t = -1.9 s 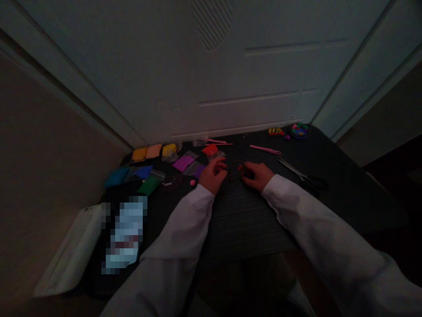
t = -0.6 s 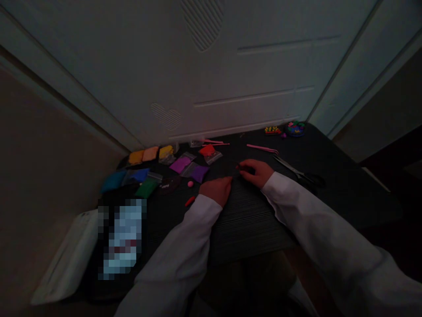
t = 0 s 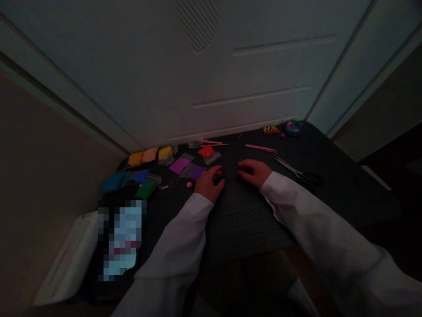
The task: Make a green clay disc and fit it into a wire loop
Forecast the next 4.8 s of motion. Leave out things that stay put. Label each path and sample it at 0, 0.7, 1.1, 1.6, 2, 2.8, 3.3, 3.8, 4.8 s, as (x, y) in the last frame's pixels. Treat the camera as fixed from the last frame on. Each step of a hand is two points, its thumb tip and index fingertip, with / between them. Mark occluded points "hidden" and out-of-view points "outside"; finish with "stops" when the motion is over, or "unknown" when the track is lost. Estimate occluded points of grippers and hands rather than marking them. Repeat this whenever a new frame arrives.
right hand: (241, 175)/(235, 169) (241, 175)/(235, 169) (242, 174)/(236, 164) (235, 187)/(227, 179) (235, 188)/(228, 179) (234, 190)/(227, 180) (234, 191)/(225, 180) (234, 191)/(226, 180) (243, 174)/(240, 172)

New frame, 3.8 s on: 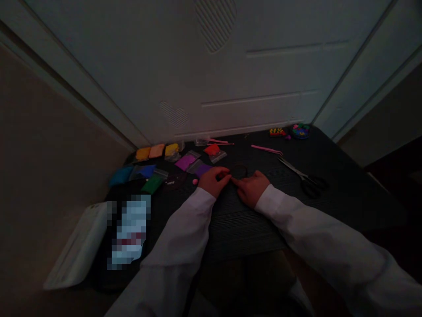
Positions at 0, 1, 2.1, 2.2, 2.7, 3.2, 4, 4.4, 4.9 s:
right hand: (239, 190)/(231, 179) (248, 174)/(246, 172) stops

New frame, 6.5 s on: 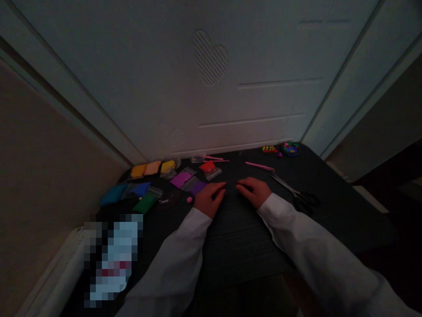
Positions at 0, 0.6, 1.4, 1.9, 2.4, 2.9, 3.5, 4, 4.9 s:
left hand: (224, 192)/(225, 183) (223, 192)/(225, 184) (223, 192)/(224, 182) (229, 204)/(236, 194) (234, 205)/(237, 192) (237, 205)/(237, 192) (237, 203)/(235, 191) (223, 194)/(218, 175) (223, 189)/(219, 174)
right hand: (238, 188)/(236, 184) (242, 192)/(238, 186) (242, 192)/(238, 187) (241, 192)/(237, 186) (242, 191)/(237, 185) (242, 191)/(237, 186) (242, 191)/(238, 186) (240, 191)/(239, 188) (242, 185)/(241, 176)

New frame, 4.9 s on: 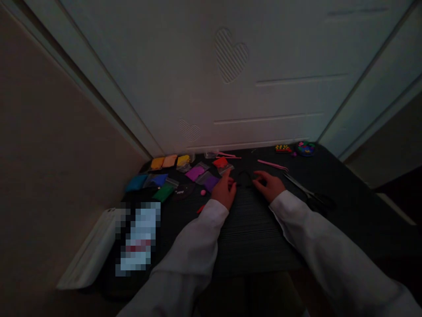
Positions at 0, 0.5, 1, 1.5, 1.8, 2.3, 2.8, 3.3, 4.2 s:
bag of green clay: (166, 190) (166, 190) (166, 185) (181, 176) (241, 177) (249, 177) (247, 168) stops
left hand: (235, 184)/(232, 169) (228, 183)/(226, 170) (172, 188)/(166, 179) (182, 183)/(179, 169) (236, 185)/(239, 171) (244, 183)/(247, 170) (247, 182)/(246, 174) (249, 181)/(245, 177) (249, 182)/(247, 177)
right hand: (254, 181)/(253, 173) (262, 174)/(261, 169) (264, 175)/(260, 172) (264, 173)/(259, 172) (258, 177)/(255, 177) (258, 177)/(255, 178) (261, 175)/(259, 175) (254, 185)/(252, 184) (256, 185)/(250, 179)

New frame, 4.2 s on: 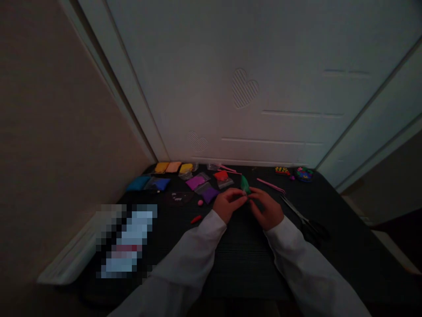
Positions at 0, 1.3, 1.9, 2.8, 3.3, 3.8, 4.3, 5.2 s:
bag of green clay: (245, 186) (249, 192) (245, 193) (241, 203) (240, 206) (236, 205) (240, 202) (225, 193)
left hand: (246, 200)/(245, 194) (248, 205)/(244, 185) (243, 202)/(243, 187) (240, 205)/(244, 192) (243, 205)/(242, 202) (242, 199)/(237, 205) (243, 207)/(239, 198) (231, 191)/(233, 193)
right hand: (253, 203)/(247, 197) (257, 193)/(259, 195) (254, 200)/(253, 197) (247, 209)/(245, 198) (246, 212)/(242, 202) (254, 206)/(249, 199) (251, 207)/(246, 200) (259, 197)/(255, 193)

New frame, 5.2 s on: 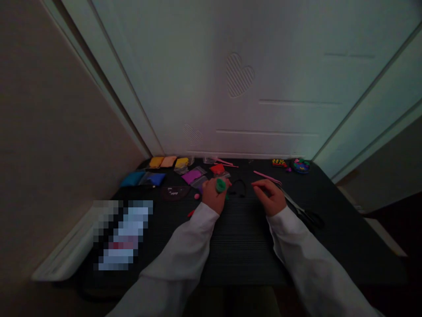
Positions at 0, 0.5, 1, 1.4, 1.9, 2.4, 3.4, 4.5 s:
bag of green clay: (221, 186) (234, 198) (237, 198) (237, 202) (237, 200) (239, 202) (239, 198) (218, 187)
left hand: (228, 183)/(230, 186) (239, 195)/(236, 200) (235, 196)/(234, 196) (235, 198)/(234, 196) (234, 198)/(234, 194) (236, 199)/(236, 196) (239, 199)/(239, 192) (212, 172)/(229, 176)
right hand: (256, 189)/(252, 185) (245, 202)/(241, 192) (245, 204)/(239, 194) (238, 209)/(235, 199) (245, 202)/(240, 195) (241, 209)/(239, 204) (243, 203)/(241, 197) (235, 212)/(232, 208)

